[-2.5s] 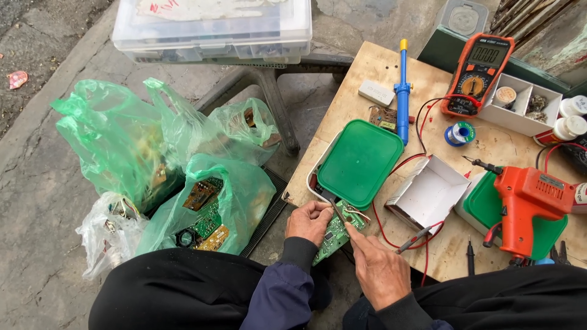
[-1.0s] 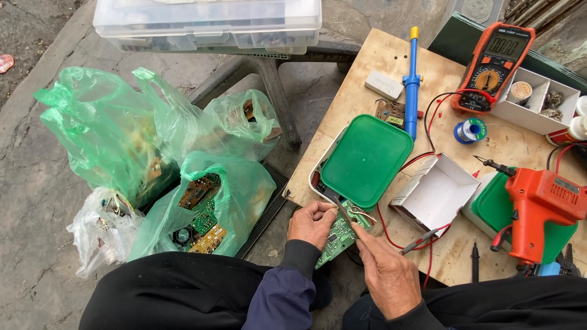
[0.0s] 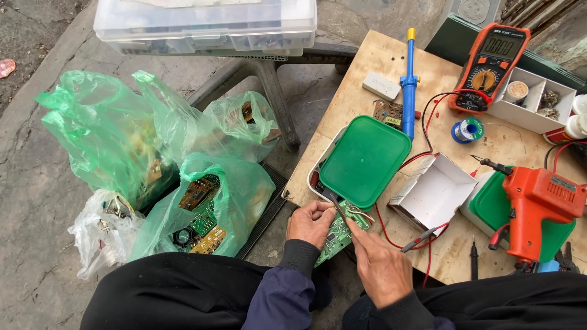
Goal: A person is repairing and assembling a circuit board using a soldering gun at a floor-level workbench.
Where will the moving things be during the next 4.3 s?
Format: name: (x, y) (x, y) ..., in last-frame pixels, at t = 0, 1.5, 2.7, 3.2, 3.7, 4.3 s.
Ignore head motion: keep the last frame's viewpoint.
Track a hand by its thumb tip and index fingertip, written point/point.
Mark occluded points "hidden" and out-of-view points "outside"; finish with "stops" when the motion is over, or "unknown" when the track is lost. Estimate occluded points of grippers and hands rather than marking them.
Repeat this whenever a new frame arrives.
left hand: (333, 210)/(334, 213) (330, 222)/(327, 217) (327, 219)/(326, 214) stops

